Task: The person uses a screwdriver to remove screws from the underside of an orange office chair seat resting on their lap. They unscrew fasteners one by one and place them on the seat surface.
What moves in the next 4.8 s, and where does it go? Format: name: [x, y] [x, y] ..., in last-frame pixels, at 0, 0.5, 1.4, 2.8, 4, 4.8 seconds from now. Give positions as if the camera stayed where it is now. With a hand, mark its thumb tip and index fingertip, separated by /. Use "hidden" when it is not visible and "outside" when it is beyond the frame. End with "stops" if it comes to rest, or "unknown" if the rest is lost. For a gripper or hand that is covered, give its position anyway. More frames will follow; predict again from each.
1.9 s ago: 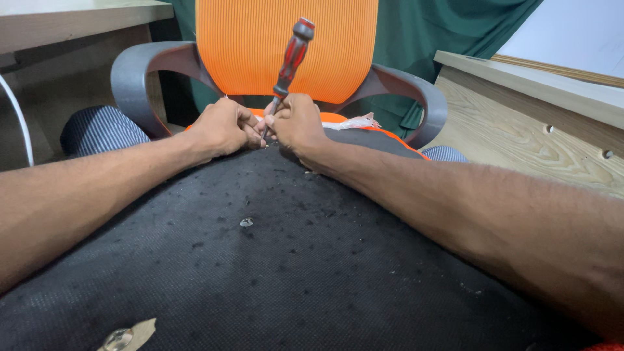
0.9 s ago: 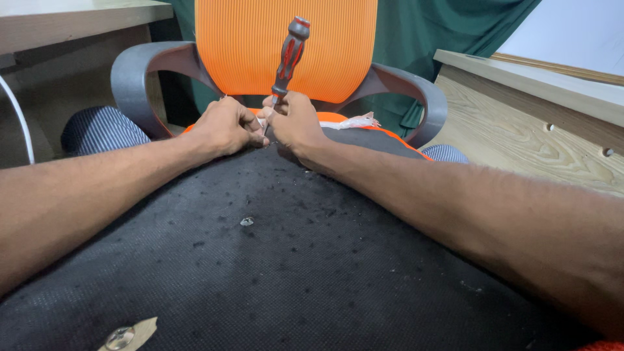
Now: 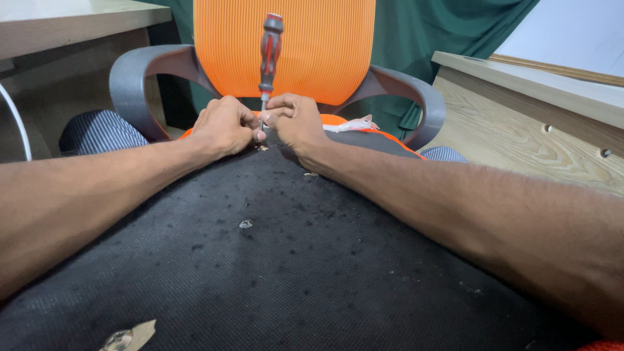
red and black screwdriver: [267, 74] [280, 74] [263, 74] [352, 139] [401, 158] [432, 158]
left hand: [262, 138]/[259, 130] [266, 138]/[253, 134] [255, 139]/[259, 137] [266, 137]/[266, 135] [364, 153]/[373, 145] [302, 155]/[304, 150]
right hand: [266, 115]/[265, 108] [265, 116]/[269, 113] [255, 111]/[255, 118] [331, 131]/[341, 120] [397, 157]/[384, 147] [408, 150]/[432, 157]

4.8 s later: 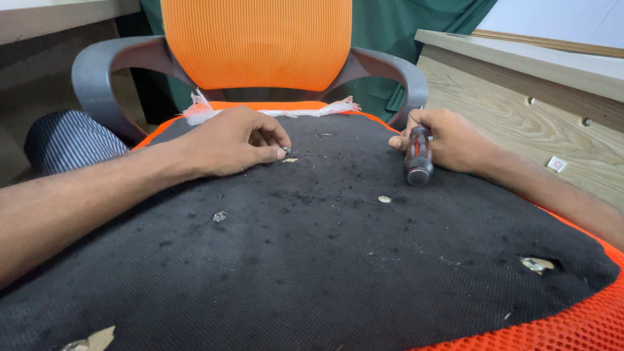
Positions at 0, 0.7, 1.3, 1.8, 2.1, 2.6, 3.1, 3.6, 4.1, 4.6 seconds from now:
red and black screwdriver: [419, 151] [421, 127] [409, 122] [385, 109] [388, 108] [342, 141] [296, 114] [412, 64] [434, 89] [428, 84]
orange chair seat with black underside: [296, 218] [298, 204] [292, 193] [274, 175] [271, 182] [269, 212] stops
small dark metal screw: [287, 150] [265, 133] stops
left hand: [281, 156]/[283, 151] [155, 148]/[109, 179] [147, 131]/[123, 156] [156, 134]/[142, 147] [160, 133]/[136, 129] [329, 189]/[338, 126] [294, 110]/[289, 109] [335, 195]/[337, 170] [331, 200]/[342, 179] [343, 196]/[343, 177]
right hand: [394, 144]/[420, 150] [426, 139]/[438, 149] [416, 133]/[427, 137] [398, 118]/[408, 121] [402, 117]/[411, 116] [364, 137]/[373, 134] [348, 132]/[343, 127] [381, 115]/[379, 118] [392, 134]/[391, 139] [382, 125]/[379, 137]

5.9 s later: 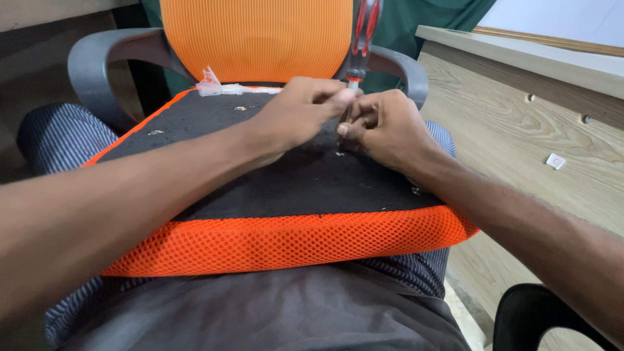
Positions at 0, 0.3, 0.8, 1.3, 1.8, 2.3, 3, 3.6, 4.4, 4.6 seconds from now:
red and black screwdriver: [358, 60] [352, 62] [362, 58] [380, 63] [409, 53] [475, 65] [461, 65] [473, 68] [460, 66] [454, 57]
left hand: [352, 96]/[356, 115] [351, 103]/[359, 116] [363, 116]/[351, 124] [350, 151]/[350, 142] [338, 152]/[340, 141] [395, 178]/[390, 165] [398, 179]/[405, 168] [411, 178]/[410, 165] [415, 181]/[406, 168] [389, 175]/[386, 165]
right hand: [339, 128]/[347, 132] [344, 135]/[343, 136] [359, 80]/[358, 84] [368, 77]/[359, 79] [395, 62]/[390, 67] [460, 75]/[456, 81] [445, 76]/[453, 75] [464, 76]/[468, 78] [447, 21]/[453, 46] [427, 30]/[457, 59]

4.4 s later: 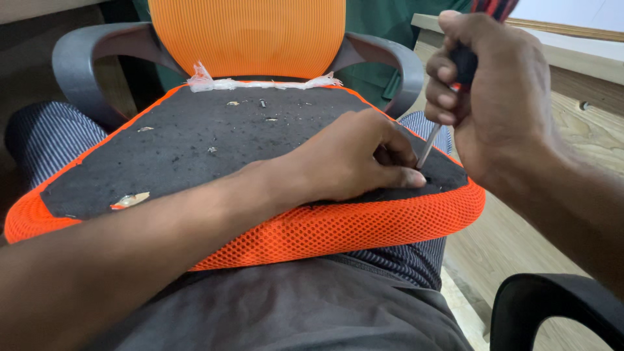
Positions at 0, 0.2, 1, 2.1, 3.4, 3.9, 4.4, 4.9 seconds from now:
red and black screwdriver: [464, 66] [458, 57] [409, 73] [466, 67] [390, 72] [373, 73] [359, 75] [354, 78]
orange chair seat with black underside: [266, 162] [266, 162] [266, 162] [268, 162] [257, 154] [250, 157] stops
left hand: [416, 186]/[407, 172] [389, 180]/[386, 169] [416, 183]/[402, 183] [160, 135]/[118, 145] [164, 133]/[156, 125] [334, 154]/[331, 149] [338, 174]/[336, 164] [325, 160]/[315, 159]
right hand: [450, 20]/[457, 46] [430, 28]/[461, 60] [408, 34]/[397, 54] [436, 78]/[436, 86] [371, 99]/[375, 115] [365, 106]/[358, 122] [349, 120]/[346, 129] [342, 126]/[345, 138]

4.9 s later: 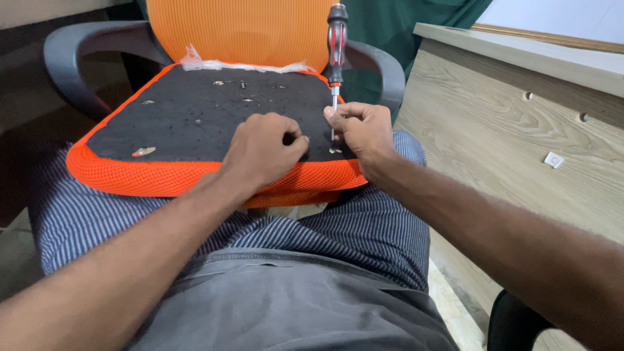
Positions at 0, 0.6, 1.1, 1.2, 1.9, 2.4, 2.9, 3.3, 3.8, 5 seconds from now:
red and black screwdriver: [335, 68] [336, 68] [320, 80] [315, 81] [285, 79] [273, 80] [291, 77] [288, 76] [297, 79] [309, 78]
orange chair seat with black underside: [239, 125] [237, 128] [225, 134] [225, 138] [244, 136] stops
left hand: [307, 137]/[300, 138] [306, 193]/[319, 145] [255, 201]/[278, 152] [267, 191]/[278, 151] [288, 160]/[286, 154] [284, 162]/[282, 161] [290, 162]/[287, 159] [295, 159]/[287, 159] [294, 161]/[289, 159] [300, 166]/[300, 165]
right hand: [325, 111]/[328, 122] [323, 114]/[325, 122] [289, 130]/[291, 135] [286, 131]/[289, 136] [282, 135]/[279, 140] [281, 145]/[279, 147] [285, 147]/[285, 148] [288, 122]/[286, 136] [293, 115]/[282, 117] [305, 124]/[298, 124]

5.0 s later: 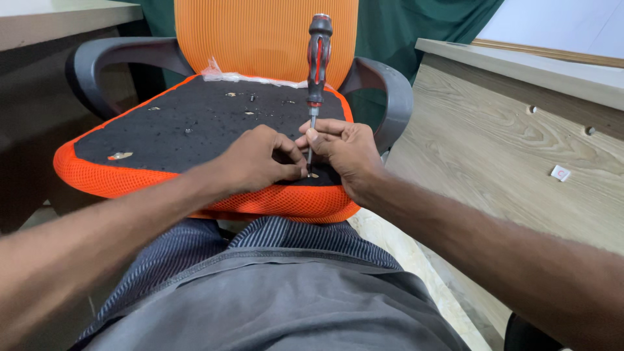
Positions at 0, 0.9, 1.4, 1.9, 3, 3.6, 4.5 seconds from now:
red and black screwdriver: [316, 86] [329, 94] [327, 94] [329, 93] [329, 92] [348, 83] [351, 80]
left hand: [303, 172]/[303, 172] [313, 175]/[320, 169] [311, 175]/[317, 168] [313, 173]/[314, 167] [318, 176]/[322, 168] [321, 173]/[329, 163] [319, 173]/[329, 165]
right hand: [310, 131]/[303, 131] [327, 134]/[319, 134] [324, 133]/[316, 133] [325, 132]/[318, 133] [329, 129]/[321, 133] [336, 127]/[333, 128] [331, 130]/[341, 136]

